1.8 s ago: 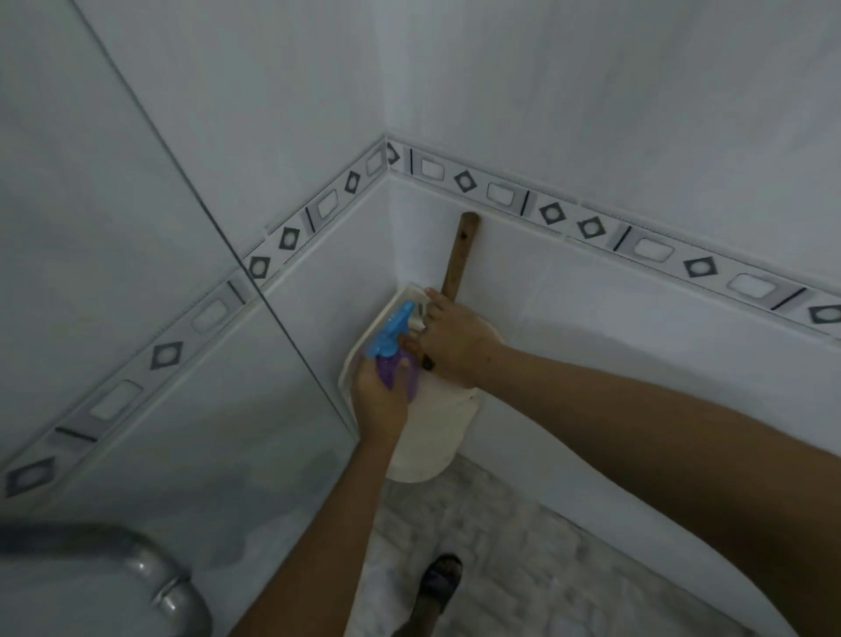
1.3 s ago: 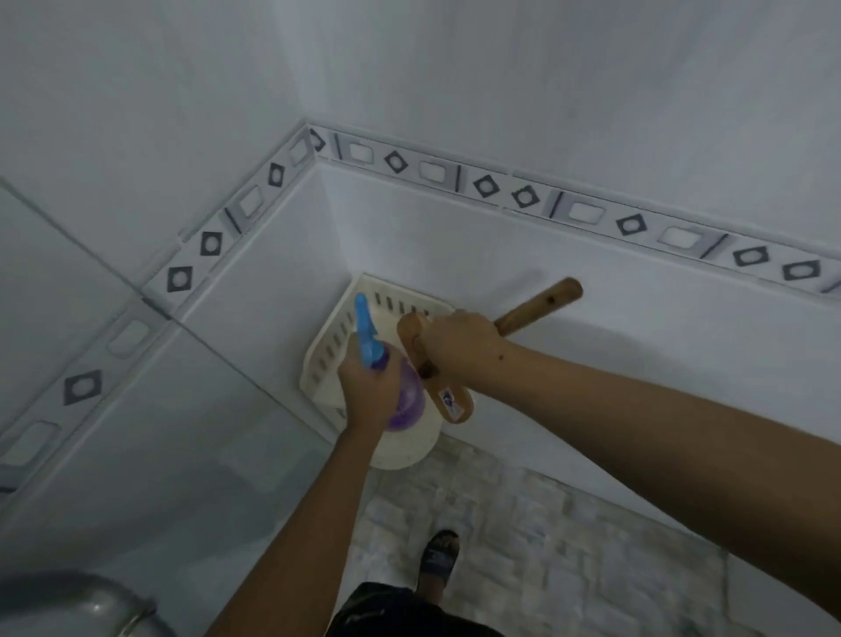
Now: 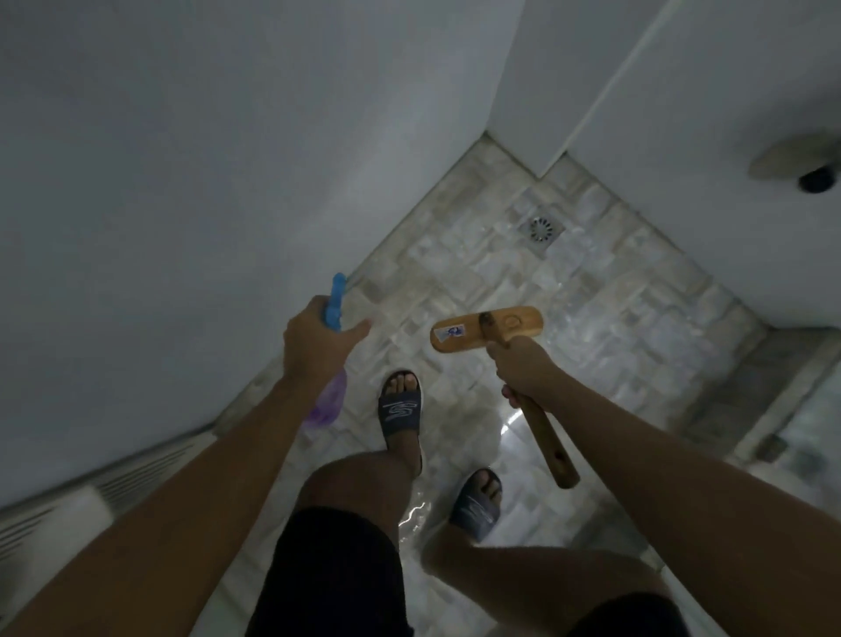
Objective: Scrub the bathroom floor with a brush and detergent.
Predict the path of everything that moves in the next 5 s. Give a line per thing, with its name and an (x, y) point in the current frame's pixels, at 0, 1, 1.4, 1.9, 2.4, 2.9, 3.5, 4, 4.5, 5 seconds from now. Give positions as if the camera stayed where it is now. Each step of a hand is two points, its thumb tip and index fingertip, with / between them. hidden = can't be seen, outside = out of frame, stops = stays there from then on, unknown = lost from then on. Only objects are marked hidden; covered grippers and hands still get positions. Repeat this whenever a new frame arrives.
purple spray bottle with blue nozzle: (328, 391) (351, 361) (343, 358) (343, 357) (347, 339) (351, 301) (365, 314) (343, 340) (341, 349) (341, 350)
wooden scrub brush with handle: (493, 336) (436, 318) (404, 289) (388, 273) (429, 281) (459, 265) (443, 269) (439, 299) (401, 285) (378, 274)
left hand: (371, 321)/(341, 318) (371, 315)/(357, 329) (349, 312)/(342, 317) (346, 308)/(345, 306) (392, 295)/(383, 306) (403, 267)/(389, 280) (382, 262)/(379, 269) (367, 292)/(362, 289) (349, 293)/(346, 301) (342, 296)/(341, 308)
right hand: (493, 347)/(495, 367) (438, 324)/(447, 329) (404, 293)/(410, 290) (390, 279)/(399, 286) (430, 286)/(437, 291) (460, 270)/(465, 276) (446, 275)/(451, 278) (443, 308)/(450, 310) (405, 290)/(410, 291) (380, 280)/(388, 287)

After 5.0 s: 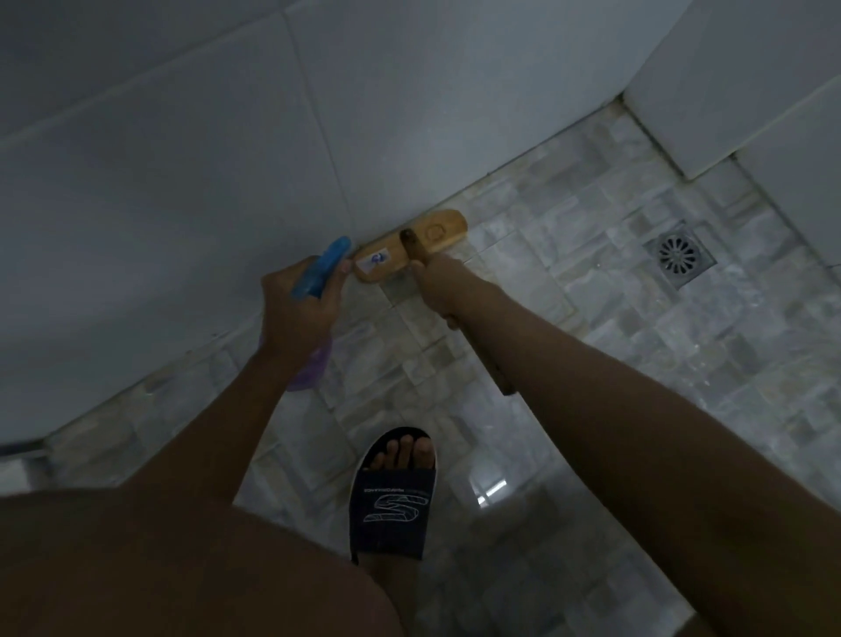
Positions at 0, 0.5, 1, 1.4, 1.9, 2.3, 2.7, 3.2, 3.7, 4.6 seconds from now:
purple spray bottle with blue nozzle: (313, 363) (435, 307) (473, 227) (471, 225) (472, 223) (470, 224) (469, 223) (469, 223) (470, 222) (350, 327)
wooden scrub brush with handle: (415, 248) (614, 334) (619, 308) (608, 156) (610, 155) (657, 203) (614, 129) (605, 121) (641, 181) (527, 256)
left hand: (344, 259)/(335, 285) (523, 246)/(492, 253) (552, 158)/(519, 174) (537, 143)/(512, 169) (537, 136)/(503, 167) (531, 138)/(502, 167) (531, 139)/(502, 164) (532, 136)/(505, 163) (534, 136)/(505, 165) (428, 262)/(409, 250)
right hand: (415, 260)/(424, 279) (619, 341)/(615, 359) (615, 320)/(606, 342) (606, 166)/(598, 195) (620, 163)/(615, 184) (669, 218)/(673, 238) (622, 142)/(631, 164) (615, 135)/(632, 162) (656, 191)/(667, 215) (531, 266)/(526, 273)

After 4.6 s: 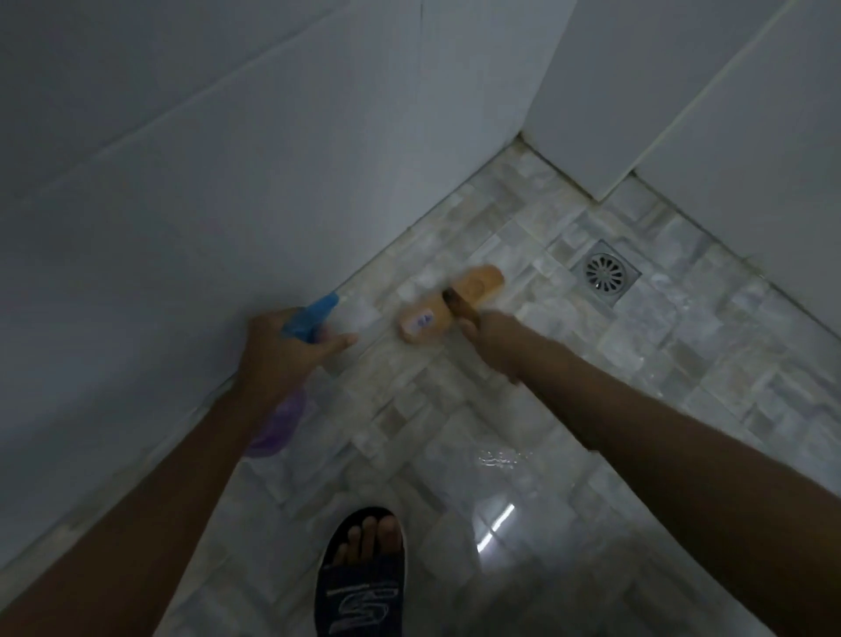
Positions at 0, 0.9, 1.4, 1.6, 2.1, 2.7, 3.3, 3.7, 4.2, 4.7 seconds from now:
purple spray bottle with blue nozzle: (280, 418) (255, 457) (257, 473) (257, 472) (383, 463) (442, 442) (449, 443) (470, 444) (486, 445) (504, 343)
wooden scrub brush with handle: (456, 305) (385, 315) (365, 330) (388, 333) (541, 531) (565, 523) (580, 500) (562, 561) (645, 472) (710, 367)
left hand: (353, 332)/(333, 323) (319, 374)/(299, 371) (338, 394)/(315, 365) (342, 408)/(322, 397) (474, 423)/(461, 405) (541, 426)/(522, 403) (550, 423)/(529, 399) (572, 425)/(555, 398) (588, 420)/(559, 408) (605, 317)/(569, 311)
right hand: (461, 315)/(461, 320) (389, 331)/(399, 331) (375, 352)/(382, 362) (389, 349)/(391, 374) (523, 539)/(503, 581) (546, 537)/(518, 558) (564, 514)/(540, 530) (540, 581)/(517, 594) (626, 476)/(599, 497) (691, 370)/(671, 392)

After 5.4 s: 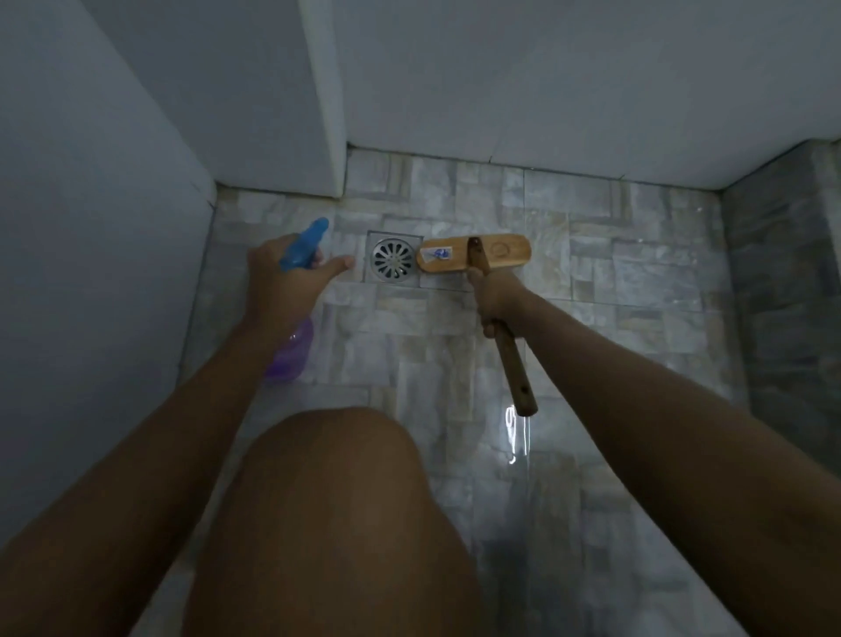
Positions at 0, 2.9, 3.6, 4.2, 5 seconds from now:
purple spray bottle with blue nozzle: (290, 347) (272, 331) (391, 302) (379, 289) (373, 289)
wooden scrub brush with handle: (477, 256) (411, 203) (516, 313) (510, 210) (496, 294)
left hand: (353, 259)/(321, 269) (309, 225)/(300, 257) (469, 226)/(443, 233) (417, 197)/(400, 226) (404, 195)/(393, 223)
right hand: (470, 270)/(476, 292) (415, 230)/(405, 231) (510, 329)/(507, 350) (503, 223)/(500, 235) (494, 311)/(496, 336)

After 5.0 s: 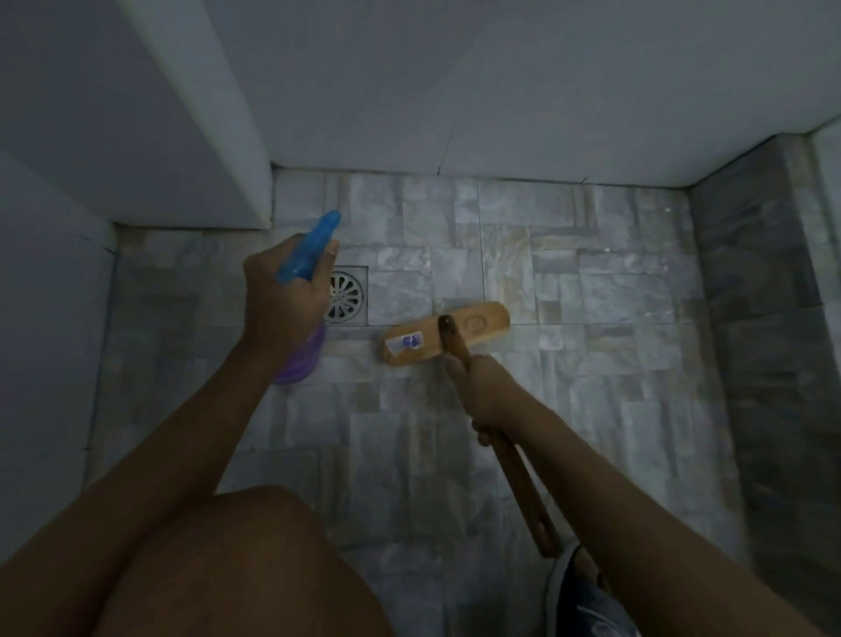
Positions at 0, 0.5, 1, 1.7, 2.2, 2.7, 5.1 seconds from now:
purple spray bottle with blue nozzle: (301, 351) (304, 356) (431, 380) (460, 376) (521, 368) (535, 333) (490, 266)
wooden scrub brush with handle: (449, 335) (443, 261) (586, 461) (635, 430) (687, 478) (681, 326) (664, 194)
left hand: (327, 236)/(318, 269) (335, 240)/(327, 267) (527, 324)/(498, 326) (555, 310)/(519, 322) (622, 325)/(592, 312) (631, 270)/(593, 281) (565, 182)/(529, 203)
right hand: (449, 355)/(452, 384) (437, 277)/(447, 296) (581, 474)/(569, 502) (630, 445)/(621, 472) (674, 494)/(663, 519) (678, 337)/(659, 340) (648, 237)/(651, 259)

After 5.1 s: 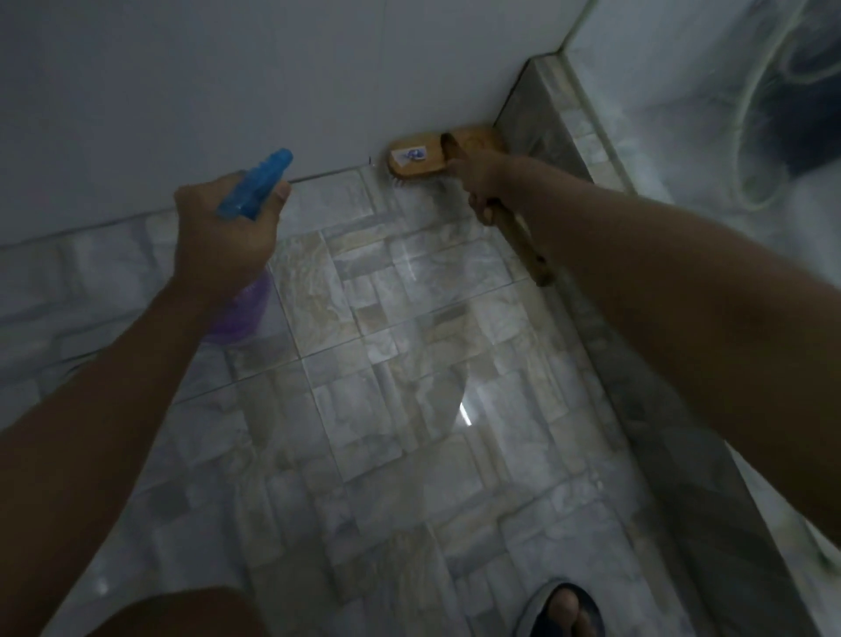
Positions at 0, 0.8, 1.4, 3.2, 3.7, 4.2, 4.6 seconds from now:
purple spray bottle with blue nozzle: (240, 305) (163, 404) (134, 410) (129, 390) (138, 386) (158, 392) (149, 396)
wooden scrub brush with handle: (452, 152) (360, 262) (287, 197) hidden hidden (392, 220) (346, 249)
left hand: (283, 181)/(267, 215) (254, 290)/(220, 295) (145, 266)/(137, 310) (136, 245)/(140, 275) (124, 249)/(138, 264) (192, 262)/(182, 302) (181, 266)/(177, 299)
right hand: (451, 204)/(472, 223) (363, 302)/(370, 304) (318, 268)/(319, 247) unknown

